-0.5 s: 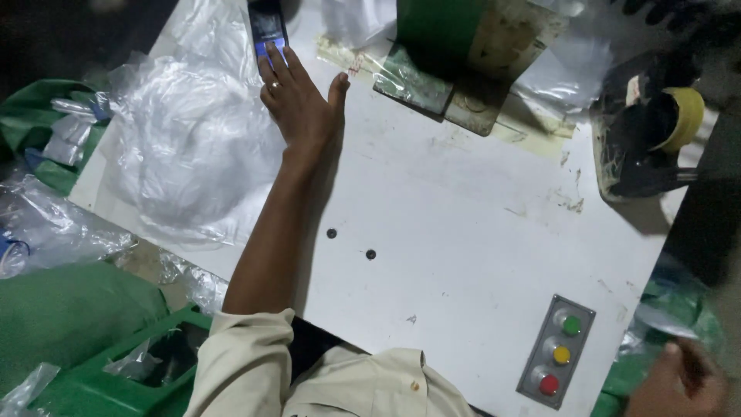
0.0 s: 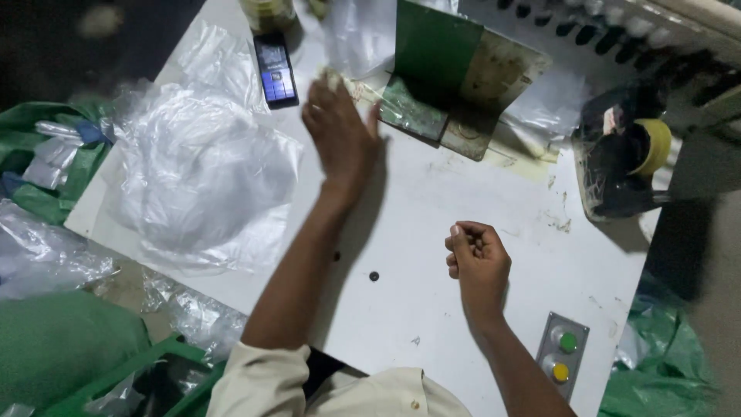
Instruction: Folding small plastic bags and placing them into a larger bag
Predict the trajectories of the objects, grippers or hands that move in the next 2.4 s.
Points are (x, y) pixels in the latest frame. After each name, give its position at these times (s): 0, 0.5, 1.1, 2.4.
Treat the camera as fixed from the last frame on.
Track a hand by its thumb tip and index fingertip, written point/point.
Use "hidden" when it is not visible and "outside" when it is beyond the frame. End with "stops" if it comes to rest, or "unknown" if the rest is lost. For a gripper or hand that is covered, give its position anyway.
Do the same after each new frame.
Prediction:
left hand: (388, 109)/(343, 90) (459, 184)/(441, 186) (460, 183)/(441, 186) (453, 176)/(443, 140)
right hand: (457, 232)/(457, 229) (442, 227)/(443, 225) (443, 228)/(445, 223) (471, 240)/(474, 239)

